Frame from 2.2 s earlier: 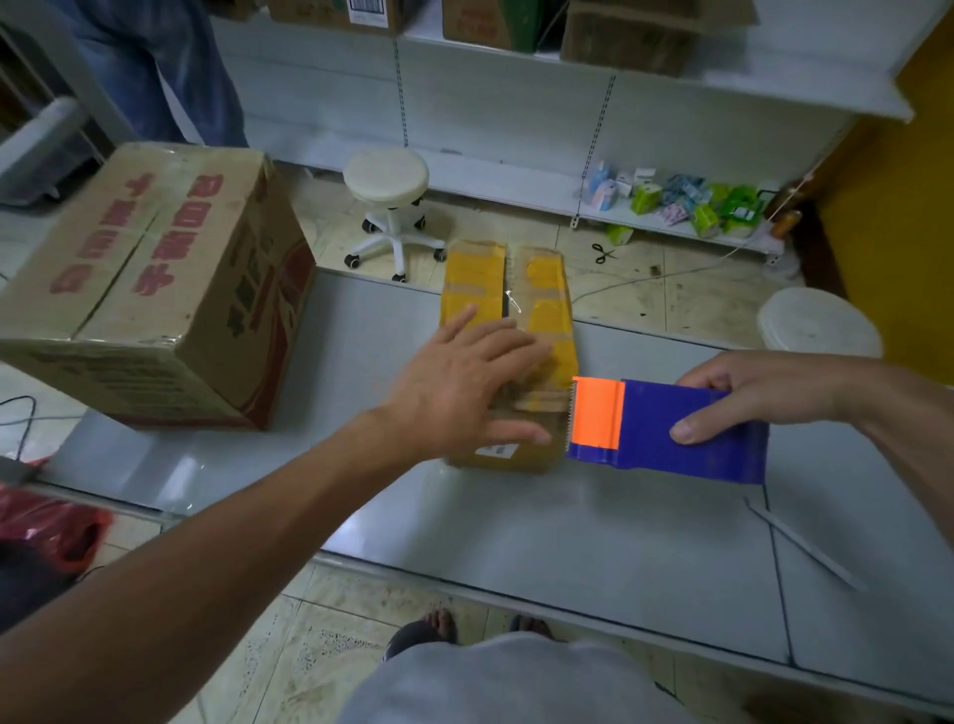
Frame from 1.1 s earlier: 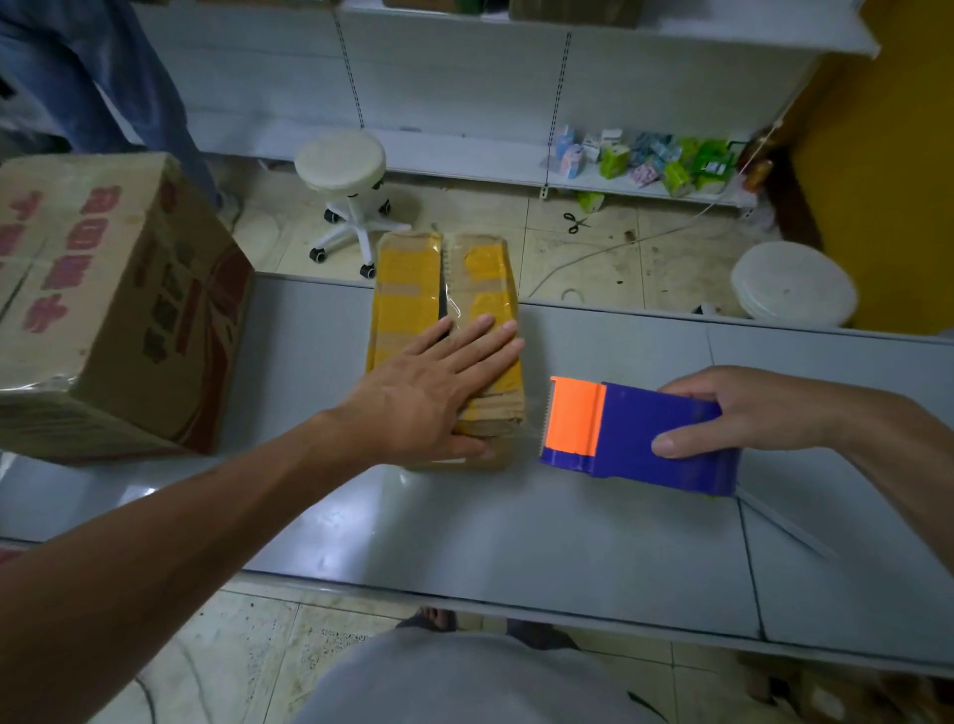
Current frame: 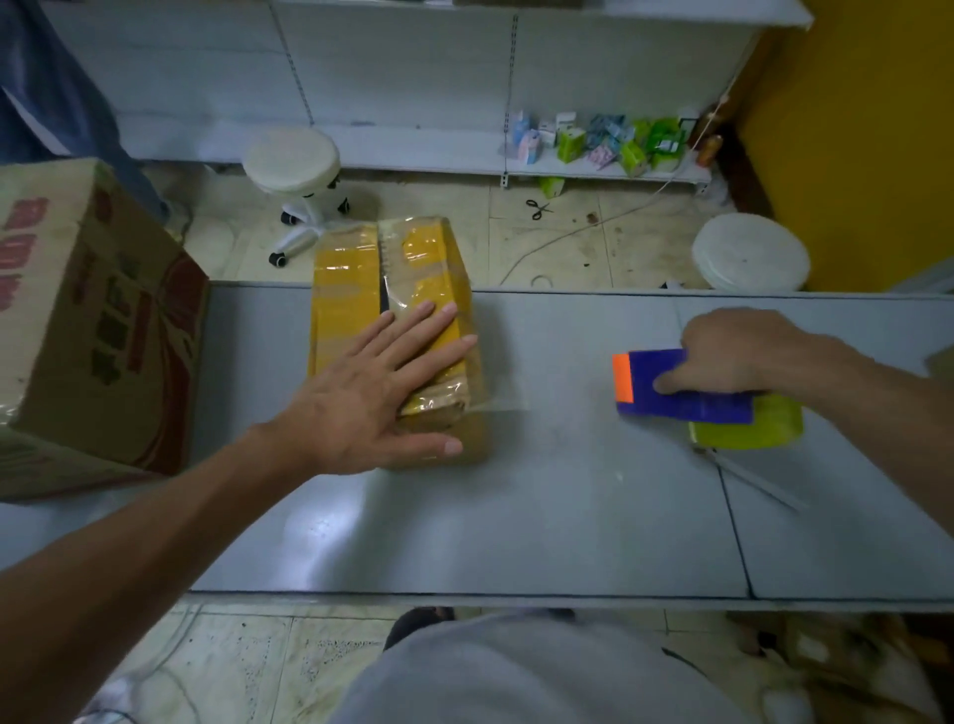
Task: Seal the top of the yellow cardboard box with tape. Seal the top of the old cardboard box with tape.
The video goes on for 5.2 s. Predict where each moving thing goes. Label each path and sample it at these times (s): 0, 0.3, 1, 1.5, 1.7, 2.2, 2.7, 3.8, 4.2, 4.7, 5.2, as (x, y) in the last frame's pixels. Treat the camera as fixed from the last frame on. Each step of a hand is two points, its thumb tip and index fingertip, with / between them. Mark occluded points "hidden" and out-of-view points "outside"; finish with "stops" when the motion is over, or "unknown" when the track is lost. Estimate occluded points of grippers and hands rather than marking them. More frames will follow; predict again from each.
yellow cardboard box: (391, 325) (403, 325) (408, 347) (408, 351) (408, 352) (423, 349) (431, 347) outside outside stops
blue and orange tape dispenser: (698, 391) (607, 401) (606, 410) (627, 413) stops
left hand: (465, 435)/(475, 326) (471, 442)/(486, 329) (451, 402)/(460, 308) (336, 371)/(332, 332) (311, 365)/(349, 349) (295, 347)/(352, 322) (372, 358)/(360, 319) outside outside outside outside
right hand: (651, 386)/(695, 376) (593, 407)/(635, 404) (608, 432)/(630, 408) (433, 425)/(495, 377) (441, 422)/(499, 379) (463, 405)/(505, 366) (467, 375)/(504, 343) outside (132, 4)/outside outside outside

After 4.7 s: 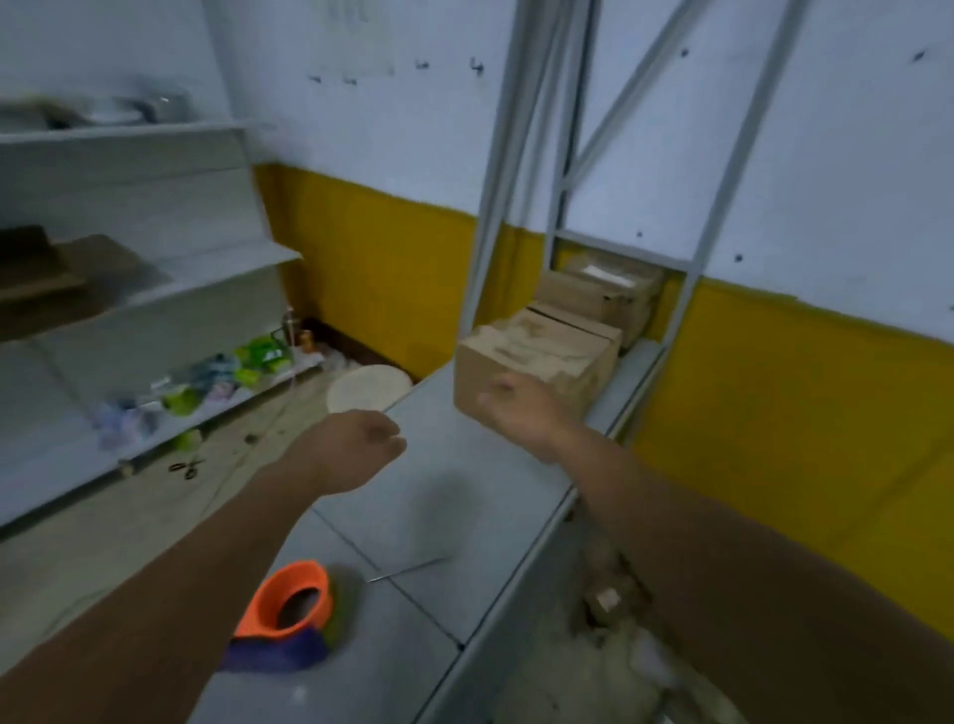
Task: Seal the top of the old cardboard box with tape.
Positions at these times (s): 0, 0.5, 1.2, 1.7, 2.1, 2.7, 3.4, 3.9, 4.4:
worn brown cardboard box: (522, 373) (566, 363) (540, 349) (527, 344) (487, 381) outside outside outside outside
left hand: (406, 436)/(399, 428) (544, 345)/(519, 333) (517, 340)/(466, 331) (513, 352)/(486, 349) (473, 394)/(436, 391) outside outside outside outside
right hand: (478, 388)/(486, 381) (605, 330)/(601, 326) (540, 325)/(532, 327) (530, 334)/(512, 327) (492, 371)/(462, 346) outside outside outside outside/(7, 624)

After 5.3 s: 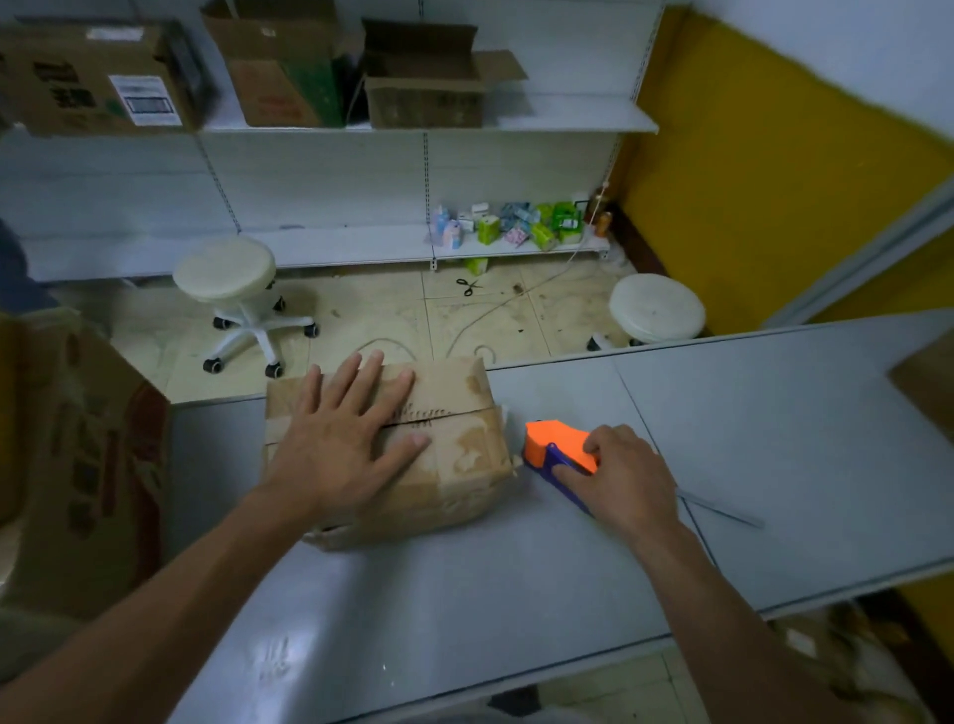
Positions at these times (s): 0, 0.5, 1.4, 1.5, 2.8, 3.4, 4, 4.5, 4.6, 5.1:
blue and orange tape dispenser: (578, 463) (590, 455) (595, 464) (595, 463) (584, 388) (544, 413) (517, 460) (520, 467) (523, 467) (529, 463)
worn brown cardboard box: (391, 448) (408, 468) (410, 470) (410, 469) (421, 488) stops
left hand: (418, 428)/(408, 362) (441, 445)/(423, 376) (443, 447)/(424, 378) (442, 447)/(423, 379) (531, 440)/(460, 308) (492, 426)/(461, 372) (461, 413)/(435, 499) (453, 450)/(455, 491) (454, 445)/(457, 508) (458, 472)/(454, 515)
right hand: (556, 463)/(586, 446) (583, 458)/(614, 461) (575, 485)/(601, 457) (575, 486)/(600, 447) (620, 400)/(565, 380) (567, 401)/(507, 407) (537, 488)/(498, 509) (544, 495)/(506, 513) (548, 496)/(508, 509) (558, 491)/(519, 508)

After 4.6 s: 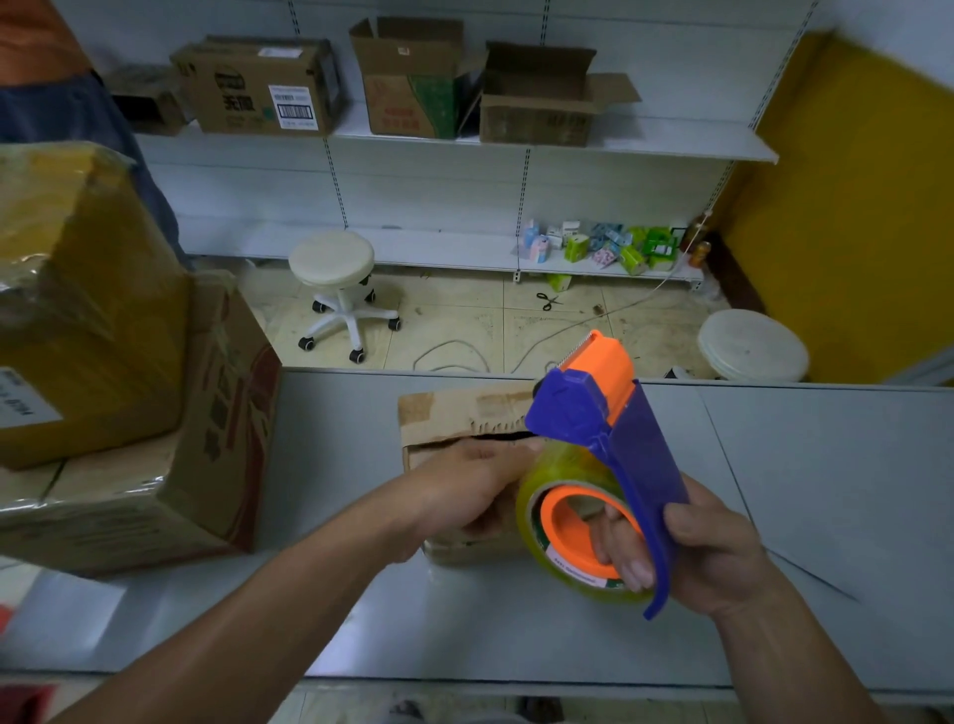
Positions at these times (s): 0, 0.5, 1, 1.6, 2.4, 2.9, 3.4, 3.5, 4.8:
blue and orange tape dispenser: (604, 470) (615, 469) (674, 458) (696, 457) (708, 503) (596, 486) (632, 408) (638, 399) (607, 396)
left hand: (542, 435)/(535, 496) (541, 462)/(534, 501) (562, 427)/(554, 509) (601, 476)/(597, 503) (584, 438)/(569, 450) (503, 435)/(520, 432) (463, 351)/(450, 308) (455, 339)/(441, 296) (397, 438)/(369, 419)
right hand: (635, 496)/(591, 502) (646, 492)/(603, 503) (705, 483)/(657, 498) (731, 475)/(696, 494) (757, 527)/(708, 506) (648, 532)/(601, 503) (680, 449)/(640, 431) (683, 434)/(640, 421) (625, 404)/(613, 404)

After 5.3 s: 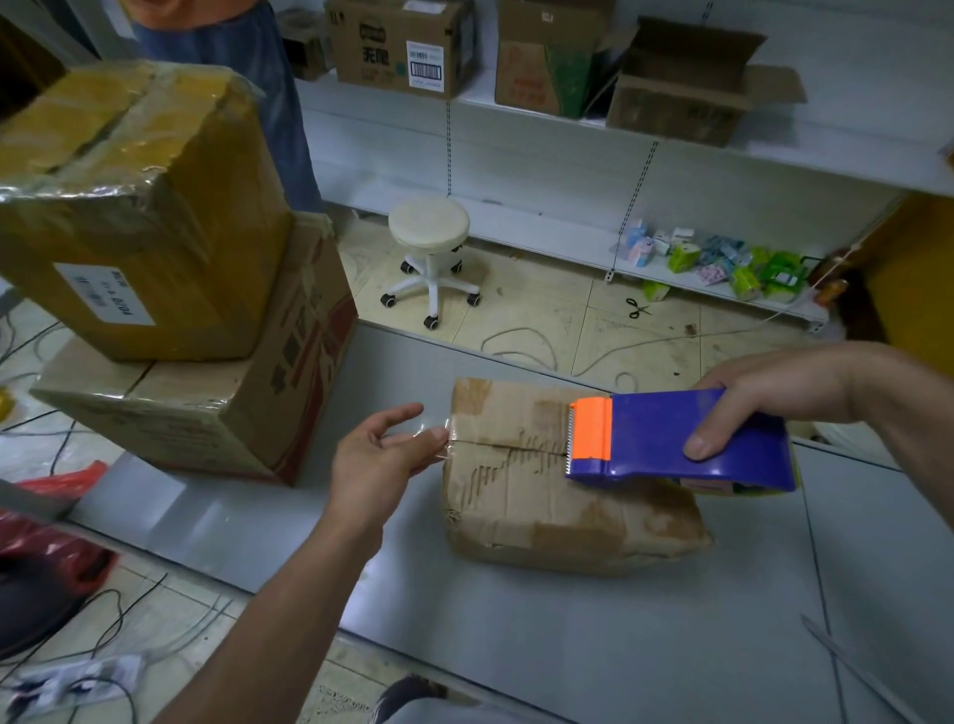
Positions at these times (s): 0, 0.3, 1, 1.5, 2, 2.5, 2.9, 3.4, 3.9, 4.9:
blue and orange tape dispenser: (678, 440) (675, 443) (675, 445) (700, 452) (832, 473) (848, 465) (867, 469) (882, 520) (869, 512) (864, 586)
worn brown cardboard box: (569, 481) (569, 481) (570, 482) (576, 484) (582, 480) (615, 470) (612, 472) (606, 476) (603, 478) (587, 463)
left hand: (443, 432)/(425, 407) (449, 436)/(411, 409) (557, 528)/(506, 360) (563, 534)/(566, 381) (568, 546)/(570, 382) (662, 542)/(657, 376) (658, 550)/(649, 386) (653, 561)/(647, 393) (636, 559)/(644, 394) (687, 582)/(699, 432)
right hand: (702, 459)/(677, 449) (703, 465)/(679, 455) (695, 470)/(676, 457) (726, 478)/(703, 466) (887, 510)/(832, 494) (896, 496)/(843, 478) (929, 496)/(856, 484) outside/(867, 532) (938, 544)/(855, 525) (928, 626)/(853, 607)

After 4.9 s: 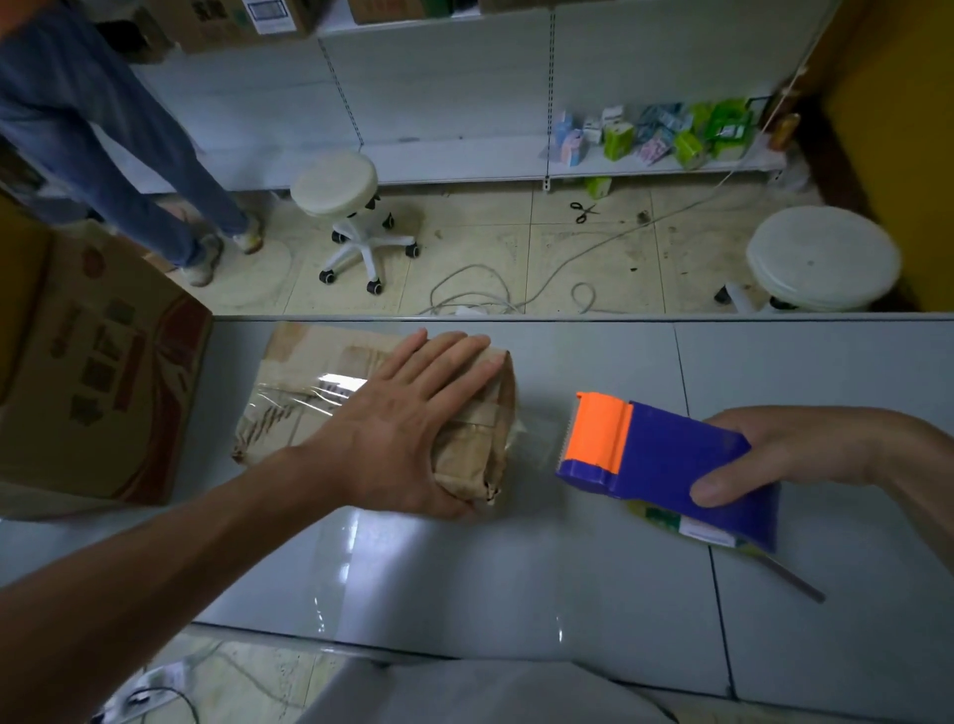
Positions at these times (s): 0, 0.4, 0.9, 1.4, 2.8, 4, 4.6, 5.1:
blue and orange tape dispenser: (669, 469) (639, 453) (651, 436) (645, 442) (633, 464) (633, 464) (626, 451) (636, 438)
worn brown cardboard box: (377, 415) (376, 420) (355, 406) (345, 428) (346, 441) (350, 427) (366, 405) (348, 425)
left hand: (487, 511)/(493, 350) (489, 519)/(495, 356) (463, 519)/(488, 359) (474, 534)/(484, 361) (290, 408)/(267, 335) (347, 484)/(381, 419) (400, 396)/(406, 324) (366, 387)/(382, 322)
right hand: (701, 502)/(672, 491) (600, 486)/(638, 472) (628, 471)/(673, 446) (638, 478)/(684, 451) (399, 407)/(443, 374) (425, 424)/(453, 407) (632, 461)/(674, 472) (637, 466)/(671, 469)

